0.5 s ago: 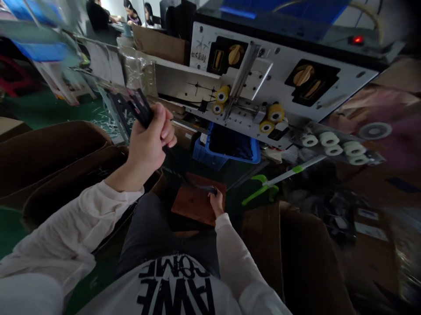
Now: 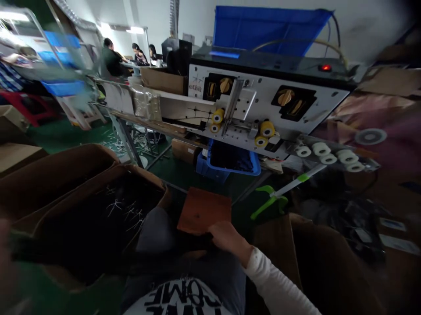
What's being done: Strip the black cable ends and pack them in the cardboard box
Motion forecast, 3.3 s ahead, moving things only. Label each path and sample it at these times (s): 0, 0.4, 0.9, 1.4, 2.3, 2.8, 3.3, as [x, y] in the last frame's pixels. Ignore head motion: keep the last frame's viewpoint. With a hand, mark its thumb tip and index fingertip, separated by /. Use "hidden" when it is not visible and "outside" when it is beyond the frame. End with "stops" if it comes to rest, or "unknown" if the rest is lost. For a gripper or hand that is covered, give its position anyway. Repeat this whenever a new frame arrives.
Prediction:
bundle of black cables: [125, 260] [189, 238] [184, 222] [182, 227] [185, 225] stops
right hand: [211, 235]/[211, 236] [203, 231]/[203, 236] [201, 209]/[199, 187] [194, 208]/[191, 192] [197, 206]/[195, 196] [194, 218]/[192, 215] [199, 210]/[198, 193]

